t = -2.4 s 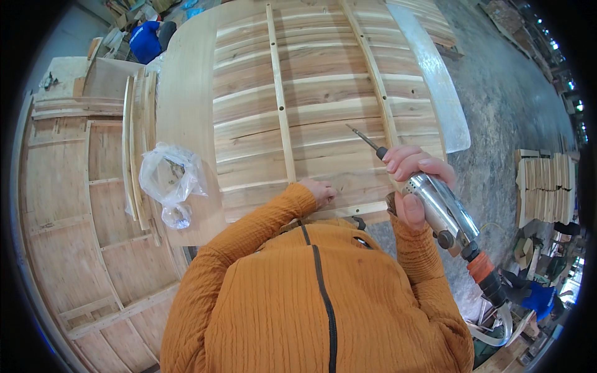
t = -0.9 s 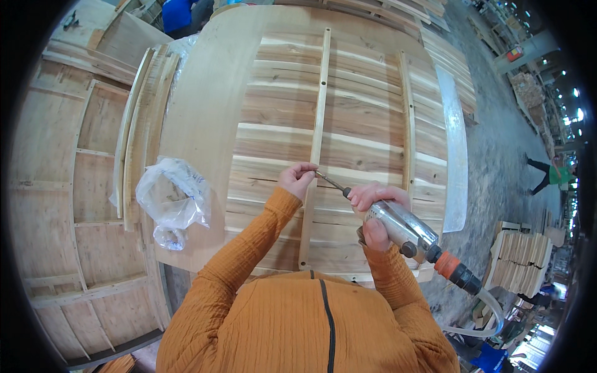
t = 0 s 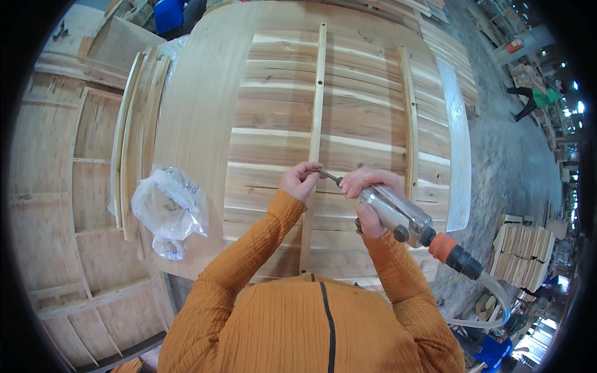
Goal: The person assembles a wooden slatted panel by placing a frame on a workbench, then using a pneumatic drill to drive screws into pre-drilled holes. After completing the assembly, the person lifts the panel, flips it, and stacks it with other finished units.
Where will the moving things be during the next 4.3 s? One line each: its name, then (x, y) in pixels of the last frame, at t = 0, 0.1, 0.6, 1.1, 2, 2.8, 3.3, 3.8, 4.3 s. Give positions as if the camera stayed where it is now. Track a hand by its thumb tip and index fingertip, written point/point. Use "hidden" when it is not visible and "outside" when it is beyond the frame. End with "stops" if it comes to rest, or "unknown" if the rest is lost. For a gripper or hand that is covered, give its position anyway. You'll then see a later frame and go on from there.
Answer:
silver pneumatic drill: (396, 213) (398, 183) (355, 23) (342, 28) (387, 251) outside (351, 350) (395, 324) (429, 298)
small metal screw: (318, 170) (320, 154) (321, 82) hidden hidden hidden hidden hidden hidden
small metal screw: hidden hidden hidden hidden hidden hidden hidden (182, 204) (309, 163)
left hand: (316, 173)/(320, 164) (318, 161)/(321, 147) (325, 95)/(323, 78) (298, 115)/(300, 111) (284, 191)/(286, 192) (209, 216)/(210, 210) (186, 199)/(184, 194) (170, 182)/(169, 179) (299, 165)/(303, 158)
right hand: (358, 205)/(370, 175) (357, 175)/(368, 146) (324, 36)/(327, 28) (321, 45)/(324, 40) (340, 247)/(351, 210) (321, 355)/(332, 322) (317, 339)/(325, 310) (356, 320)/(371, 285) (393, 289)/(413, 243)

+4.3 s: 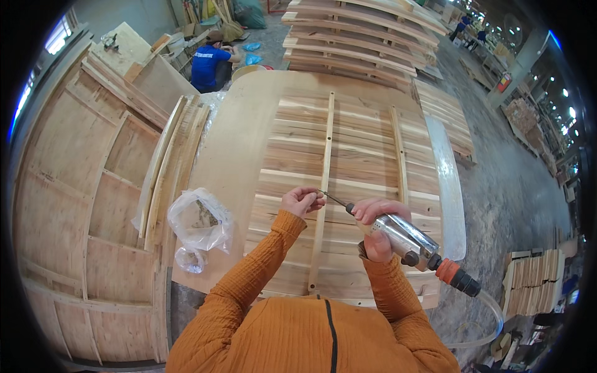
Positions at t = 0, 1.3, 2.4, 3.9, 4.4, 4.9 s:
silver pneumatic drill: (405, 239) (349, 56) (387, 81) (452, 232) stops
slatted wooden panel with two battens: (347, 186) (347, 186) (347, 186) (353, 185) (356, 181) (360, 186)
small metal screw: (320, 192) (334, 93) hidden hidden hidden hidden
left hand: (313, 193)/(315, 189) (337, 101)/(335, 91) (336, 233)/(343, 216) (311, 269)/(301, 247) (317, 251)/(309, 230) (321, 255)/(314, 232)
right hand: (376, 234)/(385, 205) (335, 61)/(338, 57) (372, 81)/(379, 74) (403, 281)/(410, 276) (391, 262)/(403, 244) (395, 265)/(405, 248)

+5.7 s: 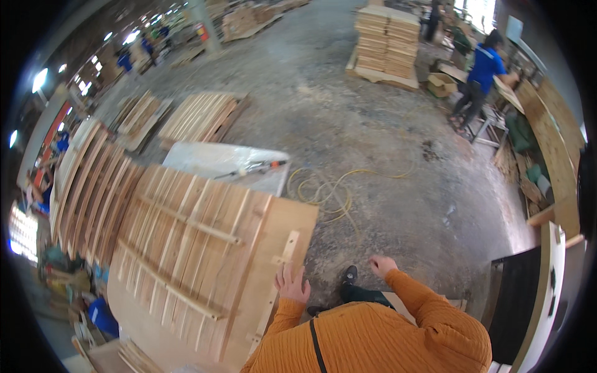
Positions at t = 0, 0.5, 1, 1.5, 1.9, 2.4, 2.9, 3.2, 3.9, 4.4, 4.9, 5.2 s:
slatted wooden panel with two battens: (187, 252) (187, 252) (187, 252) (187, 252) (187, 252) (187, 252) (187, 252) (187, 252) (187, 252) (172, 255) (178, 234) (181, 203)
left hand: (305, 283)/(300, 268) (298, 236)/(287, 226) (293, 240)/(285, 232) (298, 235)/(290, 231) (297, 214)/(285, 215) (317, 125)/(313, 128) (270, 122)/(269, 126) (246, 124)/(245, 128) (206, 151)/(209, 155) (169, 214)/(169, 226) (177, 190)/(180, 202) (203, 135)/(192, 146)
right hand: (372, 264)/(371, 261) (425, 249)/(423, 248) (423, 223)/(420, 224) (403, 153)/(403, 155) (370, 130)/(368, 132) (350, 96)/(350, 99) (299, 92)/(299, 94) (268, 99)/(268, 101) (195, 124)/(195, 127) (185, 163)/(189, 167) (180, 167)/(186, 170) (187, 146)/(192, 149)

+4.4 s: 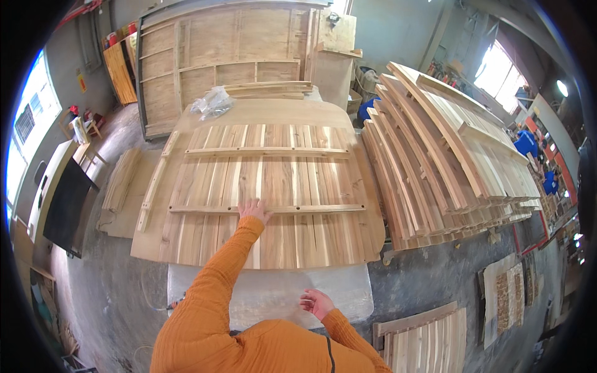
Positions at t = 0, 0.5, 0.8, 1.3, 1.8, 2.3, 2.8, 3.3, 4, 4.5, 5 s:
slatted wooden panel with two battens: (266, 186) (270, 209) (270, 238) (273, 302) (263, 164) (270, 110) (274, 121) (277, 119) (273, 117) (277, 95) (271, 88)
left hand: (273, 213)/(264, 202) (278, 245)/(269, 234) (273, 330)/(274, 307) (219, 368)/(224, 367) (169, 124)/(148, 52) outside (246, 17)/outside (243, 10)/outside (240, 14)/outside (245, 2)/outside outside
right hand: (311, 292)/(306, 291) (321, 286)/(312, 287) (326, 318)/(317, 318) (371, 360)/(352, 369) (368, 281)/(354, 274) (311, 312)/(306, 310) (317, 319)/(316, 318) (316, 319)/(316, 320) (314, 319)/(316, 320) (316, 317)/(317, 318) (319, 316)/(321, 317)

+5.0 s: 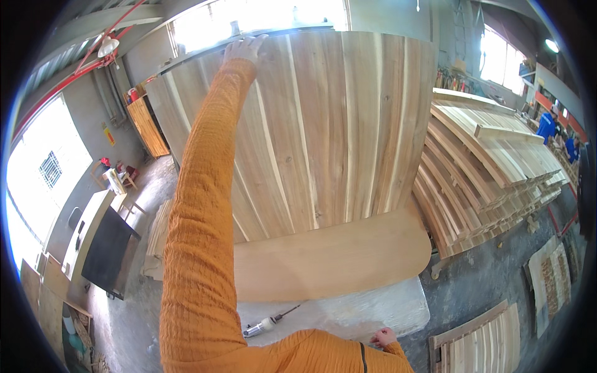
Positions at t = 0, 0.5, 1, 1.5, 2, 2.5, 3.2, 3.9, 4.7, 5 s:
slatted wooden panel with two battens: (303, 131) (300, 155) (373, 347) (362, 329) (360, 305) (364, 294) (391, 322) hidden hidden hidden
left hand: (267, 52)/(265, 33) (259, 69)/(252, 40) outside (305, 319)/(298, 311) (298, 286)/(285, 271) (288, 274)/(276, 268) (264, 338)/(244, 331) unknown
right hand: (376, 332)/(377, 332) (387, 301)/(382, 296) (477, 342)/(450, 328) (418, 366)/(402, 359) (394, 363)/(385, 363) (387, 360)/(374, 358) outside outside unknown

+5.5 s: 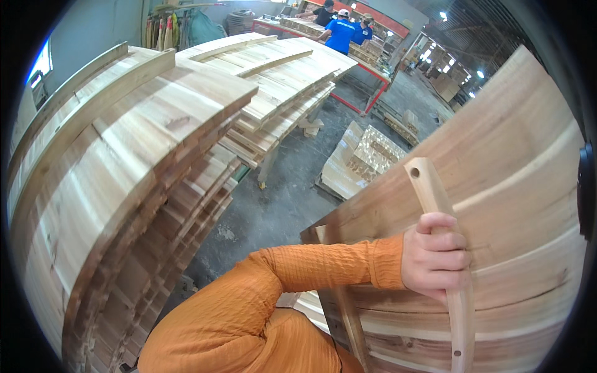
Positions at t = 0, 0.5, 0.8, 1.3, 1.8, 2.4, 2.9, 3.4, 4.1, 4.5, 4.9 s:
slatted wooden panel with two battens: (466, 242) (415, 109) (386, 84) (333, 44) (278, 60) (277, 68) (310, 58) (351, 82) hidden hidden hidden
left hand: (461, 290)/(461, 275) (441, 112)/(436, 89) (404, 33)/(397, 16) outside (208, 40)/(195, 42) (206, 48)/(196, 49) (331, 45)/(330, 40) (342, 214)/(341, 217) (360, 222)/(360, 221) (342, 269)/(341, 268) (335, 266)/(333, 262)

